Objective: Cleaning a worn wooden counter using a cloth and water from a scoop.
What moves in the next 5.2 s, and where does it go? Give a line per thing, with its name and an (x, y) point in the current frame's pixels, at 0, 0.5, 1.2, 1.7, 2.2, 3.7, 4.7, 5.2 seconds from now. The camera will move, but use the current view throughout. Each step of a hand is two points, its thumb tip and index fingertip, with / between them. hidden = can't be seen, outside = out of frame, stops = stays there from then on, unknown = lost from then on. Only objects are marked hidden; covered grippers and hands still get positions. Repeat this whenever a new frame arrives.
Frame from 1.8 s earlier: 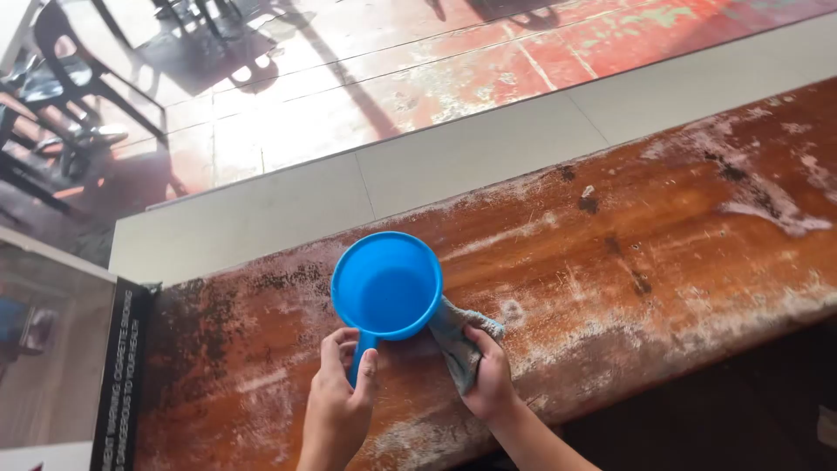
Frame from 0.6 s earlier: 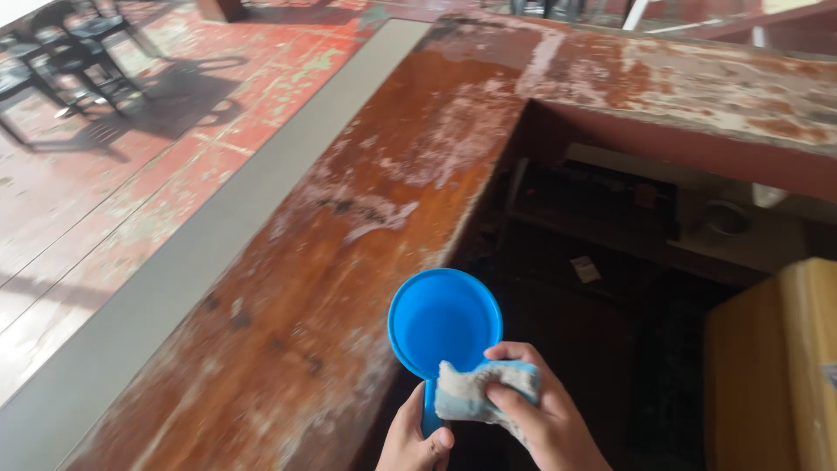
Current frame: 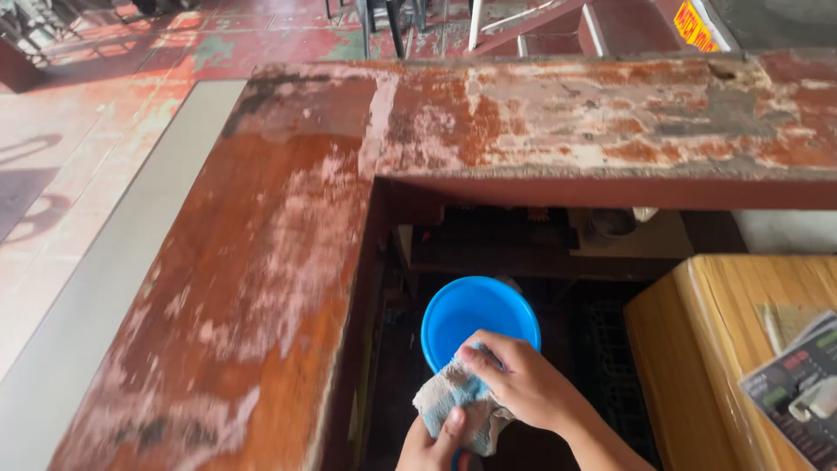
blue plastic water scoop: (479, 330) (432, 214) (458, 173) (478, 174) (495, 191) (628, 201) (609, 200) (495, 203)
blue and white cloth: (460, 403) (436, 258) (478, 205) (499, 203) (498, 225) (649, 241) (630, 238) (510, 242)
left hand: (458, 410)/(464, 389) (430, 263)/(424, 244) (476, 207)/(458, 204) (495, 204)/(482, 199) (492, 225)/(489, 213) (648, 238)/(626, 231) (628, 235)/(611, 229) (514, 249)/(497, 242)
right hand: (463, 355)/(463, 363) (417, 234)/(413, 222) (460, 181)/(460, 182) (483, 145)/(468, 134) (507, 130)/(513, 119) (642, 188)/(631, 175) (655, 94)/(661, 91) (498, 213)/(494, 212)

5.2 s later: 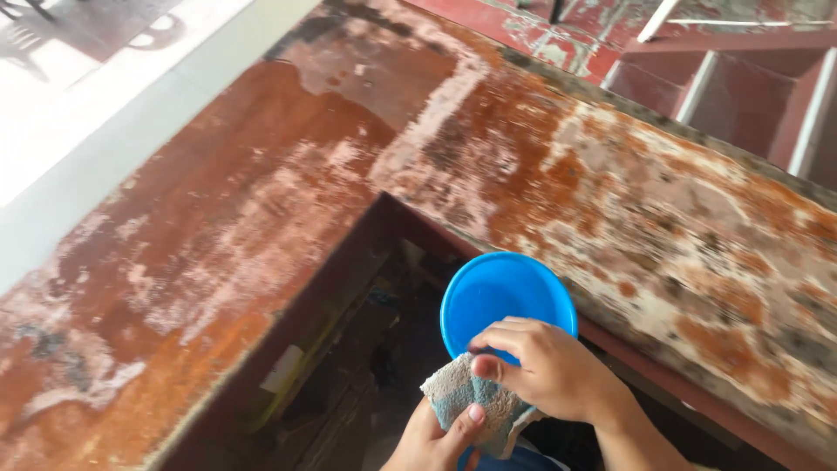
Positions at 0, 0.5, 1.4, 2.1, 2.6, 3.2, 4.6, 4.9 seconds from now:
blue plastic water scoop: (507, 314) (309, 214) (306, 164) stops
blue and white cloth: (476, 399) (337, 242) (476, 195) (430, 197) (441, 193) (475, 174) (471, 179) (504, 108)
left hand: (478, 408)/(477, 366) (306, 290)/(329, 282) (334, 256)/(360, 252) (401, 191)/(389, 183) (409, 190)/(390, 170) (408, 190)/(391, 175) (438, 171)/(428, 157) (443, 157)/(432, 149)
right hand: (472, 367)/(477, 350) (339, 236)/(367, 242) (471, 210)/(486, 200) (438, 231)/(412, 196) (463, 213)/(423, 193) (492, 188)/(451, 181) (485, 202)/(450, 179) (505, 121)/(488, 105)

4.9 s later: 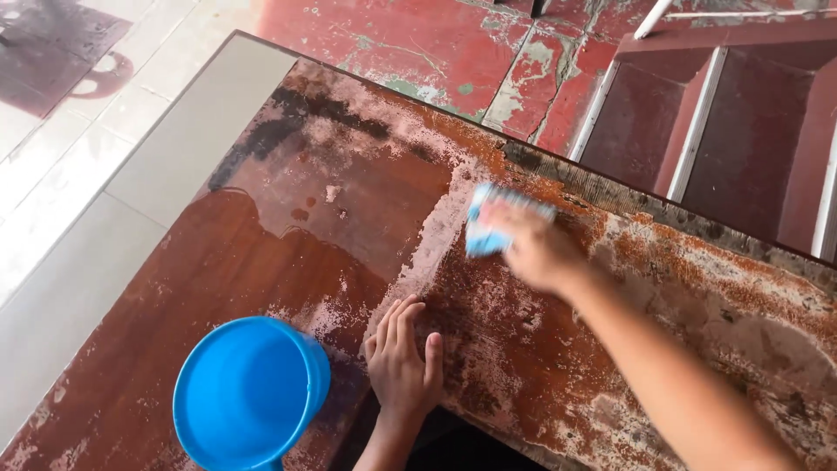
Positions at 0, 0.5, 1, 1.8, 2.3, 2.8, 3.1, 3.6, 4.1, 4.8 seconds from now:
blue and white cloth: (502, 221) (447, 309) (454, 337) (435, 318) (479, 333) (549, 356) (484, 298) (497, 276) (543, 298) (520, 251)
left hand: (435, 330)/(418, 305) (417, 333)/(406, 297) (394, 350)/(396, 307) (413, 355)/(396, 310) (442, 345)/(419, 292) (451, 325)/(430, 283) (460, 319)/(441, 276) (472, 305)/(445, 264) (471, 291)/(448, 253) (498, 276)/(468, 237)
right hand: (505, 236)/(481, 219) (460, 343)/(402, 321) (426, 360)/(417, 319) (413, 362)/(401, 318) (444, 384)/(440, 337) (532, 391)/(518, 350) (477, 333)/(456, 294) (496, 307)/(467, 273) (546, 328)/(511, 300) (513, 278)/(487, 254)

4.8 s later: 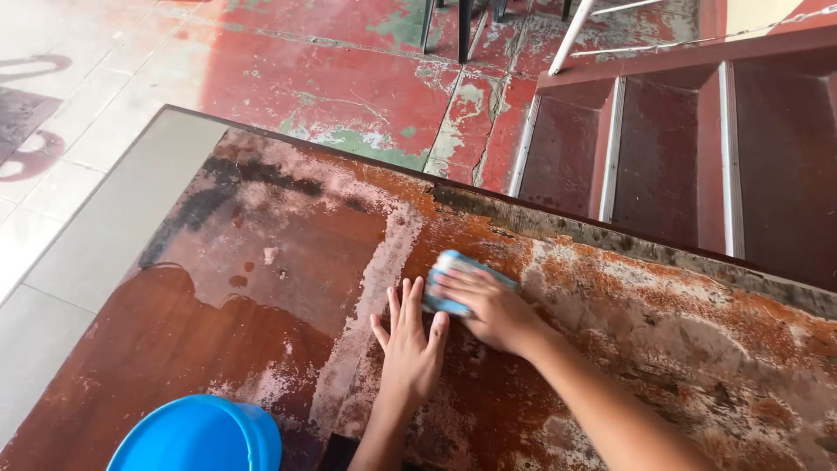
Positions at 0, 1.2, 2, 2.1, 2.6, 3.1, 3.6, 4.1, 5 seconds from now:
blue and white cloth: (463, 283) (492, 249) (469, 202) (468, 200) (466, 212) (504, 228) (526, 264) (475, 245) (476, 262)
left hand: (441, 312)/(411, 277) (464, 317)/(419, 272) (459, 320)/(432, 282) (460, 323)/(431, 282) (481, 297)/(454, 260) (477, 293)/(461, 262) (476, 295)/(460, 264) (451, 283)/(442, 263) (451, 304)/(447, 292)
right hand: (461, 309)/(432, 291) (492, 276)/(467, 256) (467, 229)/(451, 210) (466, 224)/(448, 207) (461, 242)/(441, 217) (495, 255)/(477, 230) (516, 289)/(489, 263) (484, 274)/(449, 251) (471, 295)/(444, 268)

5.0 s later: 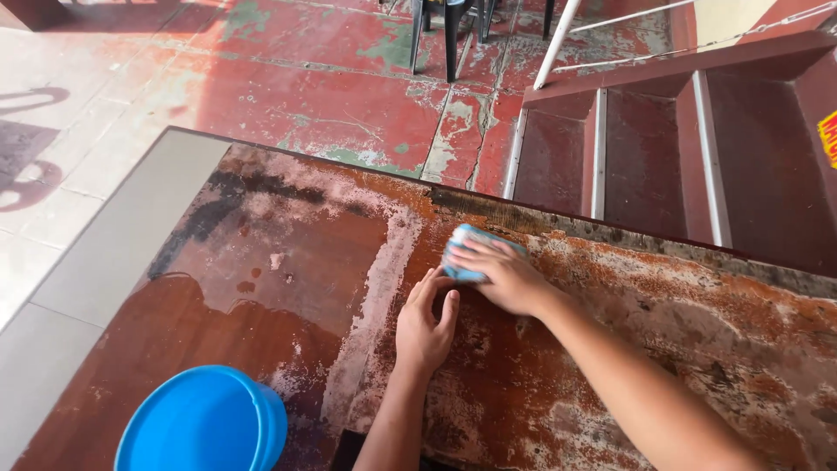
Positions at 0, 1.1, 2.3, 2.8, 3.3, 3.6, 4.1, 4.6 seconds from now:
blue and white cloth: (476, 254) (510, 322) (482, 335) (423, 313) (427, 324) (520, 379) (457, 363) (416, 348)
left hand: (455, 291)/(451, 282) (438, 320)/(439, 298) (408, 357)/(406, 334) (416, 368)/(385, 331) (397, 373)/(387, 339) (396, 372)/(387, 335) (389, 373)/(382, 341) (381, 372)/(379, 341)
right hand: (474, 286)/(446, 262) (512, 347)/(471, 330) (493, 360)/(448, 347) (428, 337)/(389, 321) (448, 348)/(400, 336) (519, 413)/(481, 389) (469, 394)/(426, 380) (430, 382)/(382, 365)

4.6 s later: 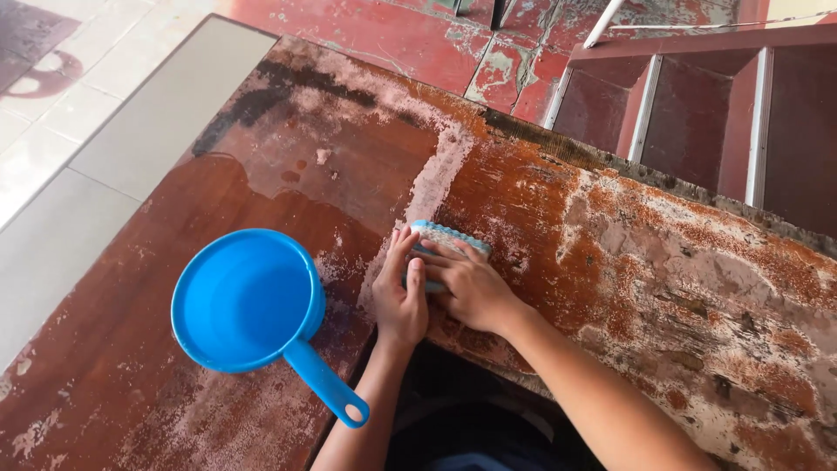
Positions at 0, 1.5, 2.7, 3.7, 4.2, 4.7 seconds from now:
blue and white cloth: (445, 254) (532, 337) (535, 295) (533, 268) (455, 198) (516, 226)
left hand: (417, 259)/(417, 234) (418, 265)/(422, 237) (456, 263)/(437, 237) (452, 266)/(420, 233) (466, 228)/(427, 201) (455, 227)/(428, 200)
right hand: (452, 287)/(410, 263) (531, 371)/(494, 342) (528, 326)/(496, 295) (525, 309)/(503, 270) (451, 222)/(432, 203) (522, 257)/(489, 221)

